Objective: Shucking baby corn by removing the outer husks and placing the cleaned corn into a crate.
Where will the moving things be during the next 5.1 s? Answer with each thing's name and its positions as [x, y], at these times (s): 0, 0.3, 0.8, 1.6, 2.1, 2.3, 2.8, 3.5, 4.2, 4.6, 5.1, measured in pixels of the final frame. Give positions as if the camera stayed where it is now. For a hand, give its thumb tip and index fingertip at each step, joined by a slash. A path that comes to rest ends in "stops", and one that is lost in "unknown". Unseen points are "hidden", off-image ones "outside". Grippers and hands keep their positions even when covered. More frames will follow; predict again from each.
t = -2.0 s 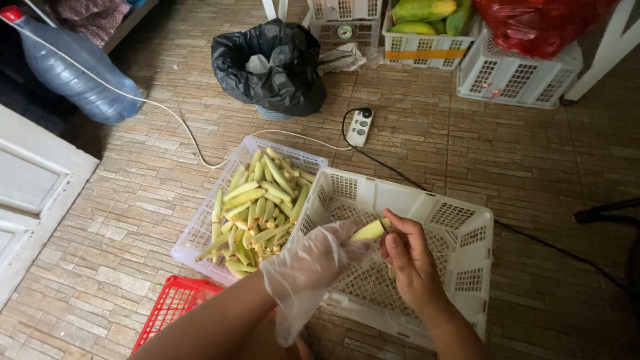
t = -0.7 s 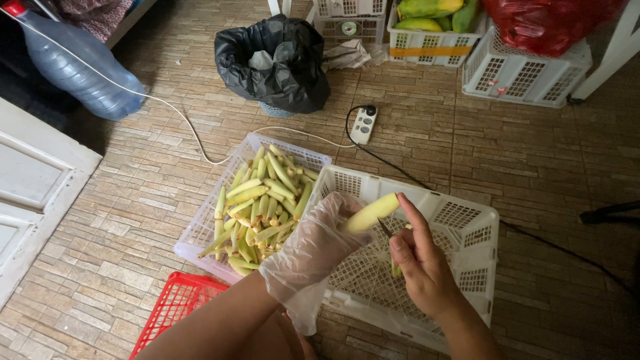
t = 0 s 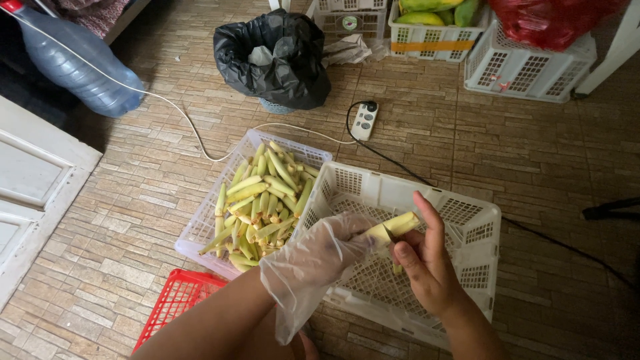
baby corn: [388, 229] [375, 213] [376, 212] [374, 223] [374, 212] [380, 223] [365, 211] [372, 205] [370, 210] [370, 227] [378, 231]
small knife: [392, 237] [396, 235] [390, 227] [393, 229] [395, 230] [396, 230] [419, 264] [399, 257] [408, 233] [406, 245] [420, 223]
left hand: [371, 242]/[382, 239] [371, 232]/[371, 216] [369, 236]/[366, 214] [368, 223]/[377, 213] [375, 229]/[371, 224] [374, 237]/[378, 228] [364, 210]/[378, 203] [371, 225]/[382, 197] [370, 214]/[381, 197] [362, 205]/[360, 206] [356, 226]/[370, 211]
right hand: [399, 247]/[415, 197] [406, 241]/[408, 195] [403, 235]/[407, 192] [420, 239]/[414, 193] [406, 237]/[405, 196] [406, 239]/[408, 198] [428, 235]/[406, 204] [405, 235]/[390, 198] [397, 248]/[387, 231] [387, 243]/[385, 248] [403, 221]/[401, 234]

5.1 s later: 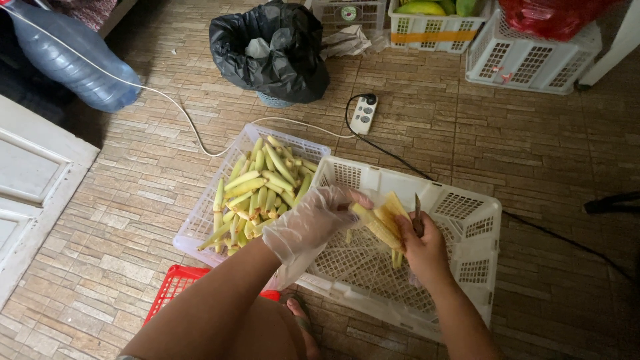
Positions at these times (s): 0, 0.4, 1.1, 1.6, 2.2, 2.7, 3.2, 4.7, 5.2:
baby corn: [376, 226] [368, 220] [401, 208] [401, 209] [401, 208] [400, 209] [386, 209] hidden hidden
baby corn: hidden hidden hidden hidden hidden hidden hidden [259, 218] [360, 207]
small knife: [418, 217] [412, 234] [446, 221] [442, 225] [425, 230] [413, 233] [434, 240] [397, 219] [414, 232]
rolled corn husk: [394, 211] [391, 237] [388, 277] stops
left hand: [353, 222]/[367, 206] [350, 211]/[361, 195] [367, 215]/[359, 217] [374, 214]/[363, 208] [379, 212]/[371, 213] [366, 203]/[359, 216] [356, 192]/[352, 215] [258, 223]/[258, 212] [340, 217]/[349, 189]
right hand: [401, 215]/[399, 228] [392, 235]/[391, 216] [428, 211]/[418, 223] [420, 214]/[407, 232] [381, 232]/[373, 238] [389, 224]/[393, 224] [444, 200]/[436, 194] [385, 224]/[380, 224] [372, 237]/[374, 222]

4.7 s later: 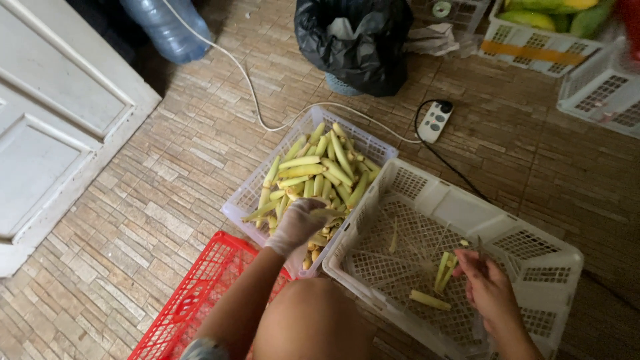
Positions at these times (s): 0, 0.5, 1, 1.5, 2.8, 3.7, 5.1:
baby corn: [325, 213] [487, 248] [576, 266] [553, 280] [544, 263] [506, 305] [424, 324]
small knife: [480, 256] [536, 292] [590, 298] [553, 300] [529, 251] [549, 318] hidden
left hand: [323, 218]/[324, 206] [482, 262]/[494, 229] [576, 303]/[597, 238] [547, 298]/[574, 265] [547, 288]/[575, 253] [529, 297]/[540, 294] [464, 174]/[472, 176]
right hand: [465, 258]/[457, 255] [477, 281]/[485, 266] [612, 329]/[585, 261] [561, 321]/[562, 259] [541, 264]/[523, 248] [519, 318]/[534, 290] [449, 320]/[451, 313]

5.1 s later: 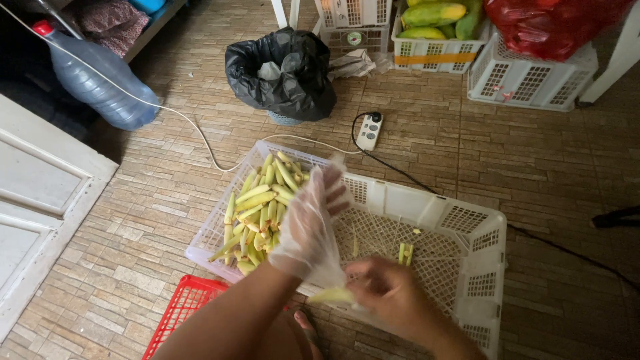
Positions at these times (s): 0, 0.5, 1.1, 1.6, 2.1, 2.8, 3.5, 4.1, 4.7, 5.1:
baby corn: [335, 296] [381, 218] [385, 227] [360, 232] [347, 222] [386, 222] [377, 216] [393, 229] [382, 222] [385, 227]
small knife: hidden [446, 251] [437, 234] [449, 230] [441, 242] [428, 262] [395, 236] stops
thin husk leaf: hidden hidden hidden [395, 224] [398, 277] [413, 288] stops
left hand: [312, 167]/[338, 168] [386, 230]/[395, 209] [380, 229]/[389, 221] [374, 223]/[377, 205] [349, 200]/[356, 198] [378, 241]/[383, 217] [375, 233]/[369, 215] [377, 248]/[382, 236] [379, 242]/[370, 230] [379, 247]/[376, 239]
right hand: [354, 288]/[353, 280] [404, 251]/[412, 241] [407, 242]/[404, 241] [427, 231]/[425, 229] [392, 245]/[401, 232] [430, 241]/[418, 207] [405, 248]/[410, 203] [403, 253]/[414, 216] [406, 249]/[410, 205] [404, 251]/[410, 212]

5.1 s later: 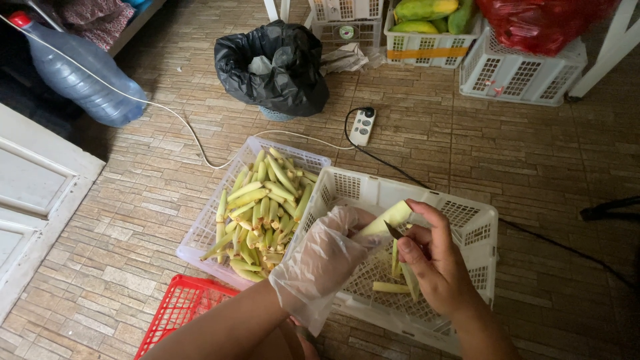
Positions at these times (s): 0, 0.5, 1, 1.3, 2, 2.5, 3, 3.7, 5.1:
baby corn: [383, 221] [386, 250] [373, 227] [378, 217] [376, 206] [379, 205] [354, 187] [369, 225] [385, 213]
small knife: [394, 232] [405, 252] [395, 234] [394, 231] [406, 273] [400, 262] [384, 237] [410, 243] [426, 226]
left hand: [377, 241]/[374, 233] [379, 246]/[391, 262] [367, 217]/[384, 231] [369, 225]/[375, 222] [370, 222]/[384, 205] [371, 230]/[382, 209] [354, 206]/[364, 178] [364, 215]/[355, 218] [354, 208]/[354, 202]
right hand: [402, 246]/[408, 206] [414, 259]/[401, 215] [406, 244]/[402, 203] [405, 242]/[400, 204] [413, 242]/[385, 218] [406, 240]/[389, 208] [390, 239]/[394, 199] [386, 245]/[391, 244] [405, 228]/[403, 228]

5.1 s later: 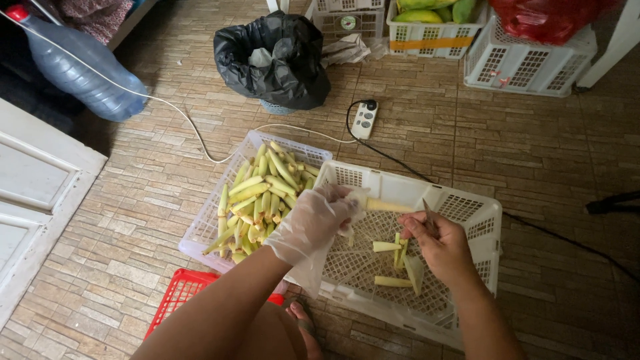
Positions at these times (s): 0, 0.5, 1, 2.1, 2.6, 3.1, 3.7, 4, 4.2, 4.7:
baby corn: [388, 207] [386, 205] [391, 209] [180, 338] [182, 346] [183, 354] hidden hidden hidden hidden
baby corn: hidden hidden hidden hidden hidden [260, 218] [381, 232] [359, 223] stops
small knife: [430, 220] [418, 232] [418, 222] [401, 254] hidden hidden [422, 228] [387, 239] [383, 234] [385, 232]
left hand: [356, 203]/[356, 196] [358, 204]/[357, 200] [369, 203]/[362, 206] [186, 325]/[186, 321] [243, 254]/[249, 256] [240, 219]/[243, 213] [371, 252]/[382, 236] [362, 241]/[366, 212] [359, 240]/[369, 206] [362, 234]/[364, 203]
right hand: [408, 222]/[406, 222] [391, 224]/[395, 223] [385, 222]/[391, 222] [395, 257]/[408, 271] [400, 257]/[402, 248] [363, 232]/[363, 220] [390, 242]/[385, 218] [399, 248]/[386, 210] [394, 246]/[381, 210] [393, 243]/[382, 207]

